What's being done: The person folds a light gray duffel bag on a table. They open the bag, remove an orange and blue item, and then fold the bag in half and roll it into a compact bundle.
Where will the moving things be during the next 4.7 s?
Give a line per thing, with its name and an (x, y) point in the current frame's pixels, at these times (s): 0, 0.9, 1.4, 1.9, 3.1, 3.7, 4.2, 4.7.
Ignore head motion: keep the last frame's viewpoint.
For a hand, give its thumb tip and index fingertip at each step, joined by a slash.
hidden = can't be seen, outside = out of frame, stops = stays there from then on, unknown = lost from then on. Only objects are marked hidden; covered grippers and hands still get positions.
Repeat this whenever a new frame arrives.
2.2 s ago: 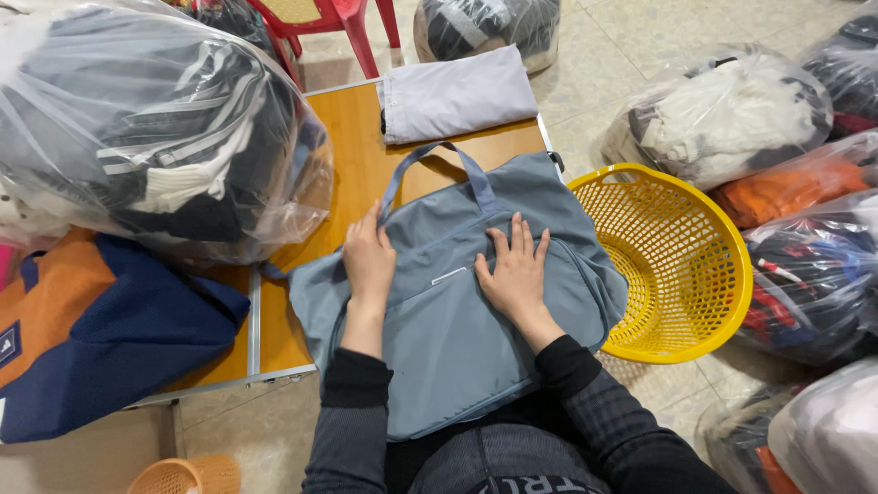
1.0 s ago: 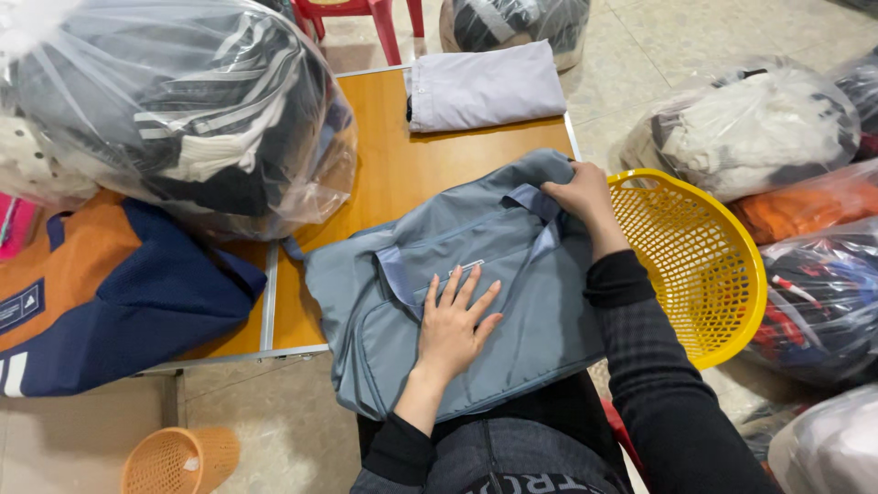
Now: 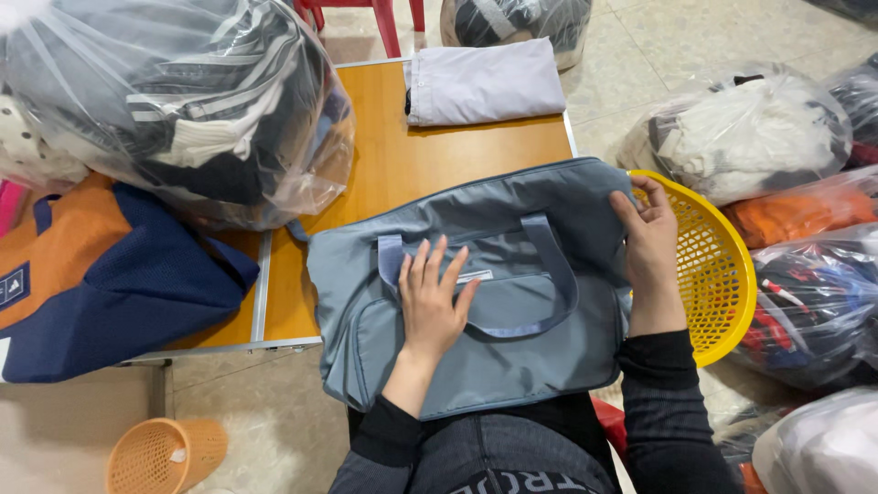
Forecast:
light blue-gray duffel bag: (469, 285) (470, 287) (465, 263) (445, 259) (451, 259) (458, 256) (473, 245) (470, 241)
left hand: (476, 283)/(463, 252) (514, 368)/(507, 312) (511, 309)/(486, 253) (488, 293)/(477, 253) (418, 324)/(436, 294) (326, 317)/(325, 317) (337, 236)/(320, 236) (393, 258)/(368, 230)
right hand: (611, 201)/(629, 176) (621, 295)/(626, 289) (621, 263)/(646, 206) (548, 222)/(572, 187) (584, 251)/(588, 240) (593, 195)/(599, 193) (541, 171)/(560, 155) (502, 216)/(519, 188)

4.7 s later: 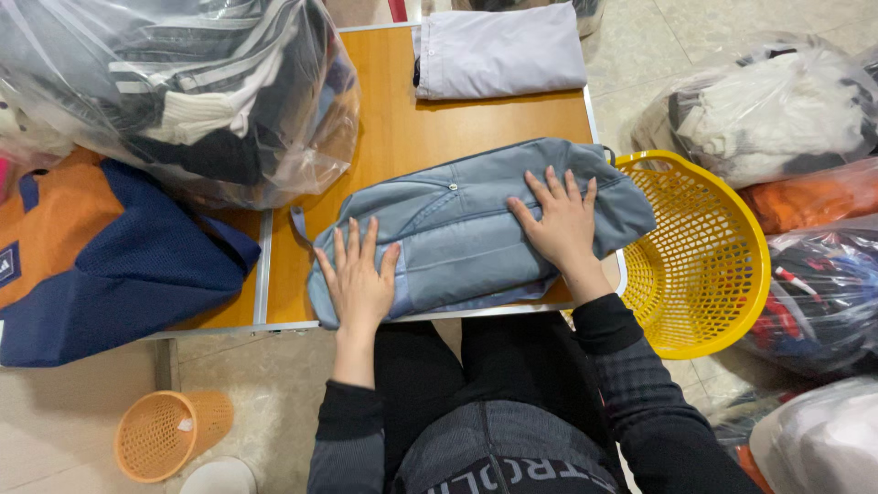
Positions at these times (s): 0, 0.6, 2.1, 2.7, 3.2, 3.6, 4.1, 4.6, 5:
light blue-gray duffel bag: (477, 231) (475, 226) (474, 186) (506, 178) (493, 189) (492, 201) (486, 200) (470, 231) (476, 234)
left hand: (398, 247)/(372, 217) (396, 240)/(371, 214) (457, 370)/(452, 365) (395, 387)/(385, 382) (376, 424)/(373, 402) (406, 320)/(397, 299) (384, 249)/(373, 238) (430, 263)/(404, 223) (328, 281)/(332, 271)
right hand: (512, 206)/(530, 176) (488, 246)/(488, 205) (474, 213)/(477, 195) (508, 187)/(510, 180) (478, 175)/(490, 162) (483, 206)/(500, 157) (601, 253)/(581, 235) (576, 179)/(582, 159) (594, 294)/(587, 289)

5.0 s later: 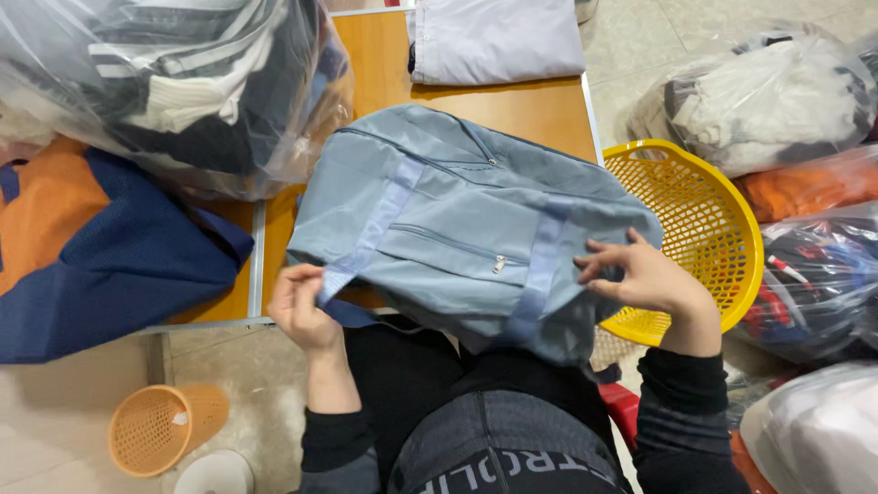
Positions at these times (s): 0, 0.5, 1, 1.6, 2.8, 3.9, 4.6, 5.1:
light blue-gray duffel bag: (472, 228) (477, 225) (480, 185) (490, 180) (500, 189) (484, 180) (486, 193) (476, 183)
left hand: (323, 277)/(326, 267) (429, 258)/(397, 224) (412, 220)/(399, 192) (418, 238)/(406, 187) (495, 280)/(479, 219) (488, 184)/(476, 155) (489, 349)/(478, 340) (419, 262)/(406, 234)
right hand: (590, 287)/(583, 282) (495, 219)/(517, 175) (490, 150)/(499, 98) (557, 269)/(553, 254) (583, 284)/(570, 274) (494, 345)/(509, 330) (524, 363)/(517, 363) (502, 209)/(531, 166)

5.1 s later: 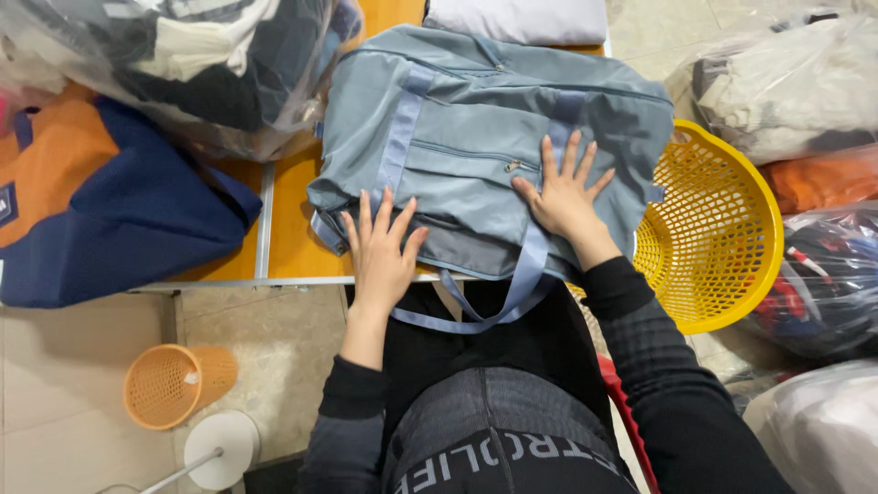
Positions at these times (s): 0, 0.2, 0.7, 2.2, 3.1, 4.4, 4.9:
light blue-gray duffel bag: (488, 154) (484, 148) (493, 110) (495, 123) (495, 126) (485, 131) (492, 133)
left hand: (424, 232)/(413, 203) (441, 215)/(421, 172) (449, 182)/(430, 140) (416, 295)/(430, 284) (431, 306)/(420, 305) (436, 282)/(439, 268) (419, 268)/(413, 278)
right hand: (514, 183)/(547, 139) (513, 156)/(542, 109) (520, 121)/(544, 79) (490, 351)/(497, 316) (497, 324)/(509, 318) (495, 334)/(497, 314) (491, 324)/(501, 309)

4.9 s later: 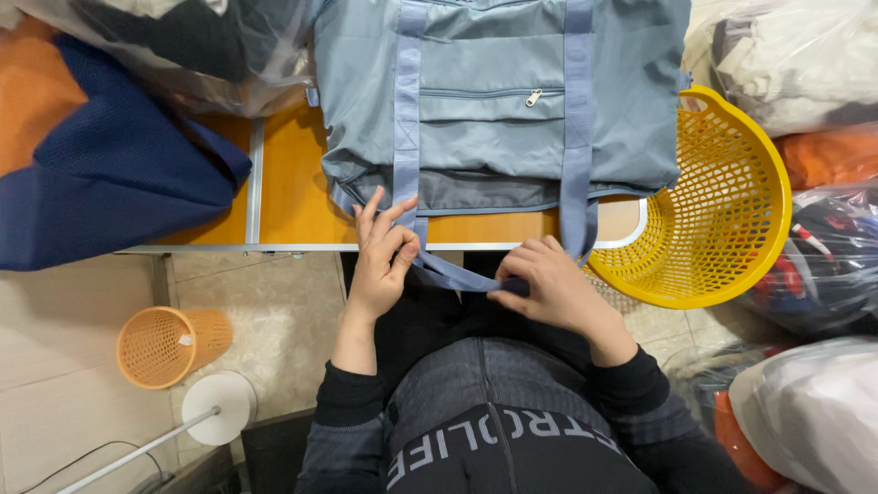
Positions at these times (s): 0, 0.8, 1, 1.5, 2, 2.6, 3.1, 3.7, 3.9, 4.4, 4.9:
left hand: (418, 241)/(412, 252) (454, 267)/(452, 262) (450, 266)/(452, 259) (444, 274)/(436, 251) (454, 285)/(465, 255) (455, 283)/(460, 265) (462, 171)/(464, 150) (522, 147)/(524, 111) (534, 168)/(537, 120) (529, 171)/(535, 123) (529, 175)/(540, 135)
right hand: (493, 299)/(504, 284) (480, 286)/(477, 258) (473, 276)/(471, 256) (494, 286)/(483, 260) (514, 295)/(506, 271) (525, 263)/(517, 215) (546, 199)/(564, 169) (562, 174)/(583, 142) (562, 174)/(587, 142) (603, 173)/(661, 159) (624, 181)/(626, 220)

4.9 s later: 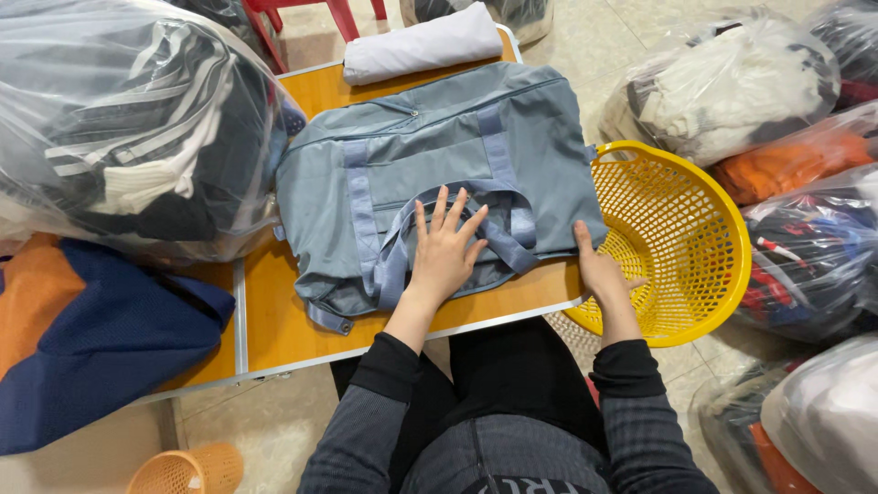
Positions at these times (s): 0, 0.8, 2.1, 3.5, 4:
light blue-gray duffel bag: (440, 188) (422, 191) (448, 194) (468, 257) (472, 269)
left hand: (485, 244)/(485, 210) (455, 240)/(436, 204) (401, 212)/(401, 195) (393, 341)/(386, 326) (362, 287)/(362, 272)
right hand: (578, 229)/(595, 260) (531, 219)/(537, 182) (531, 279)/(559, 279) (527, 302)/(524, 289) (468, 229)/(484, 214)

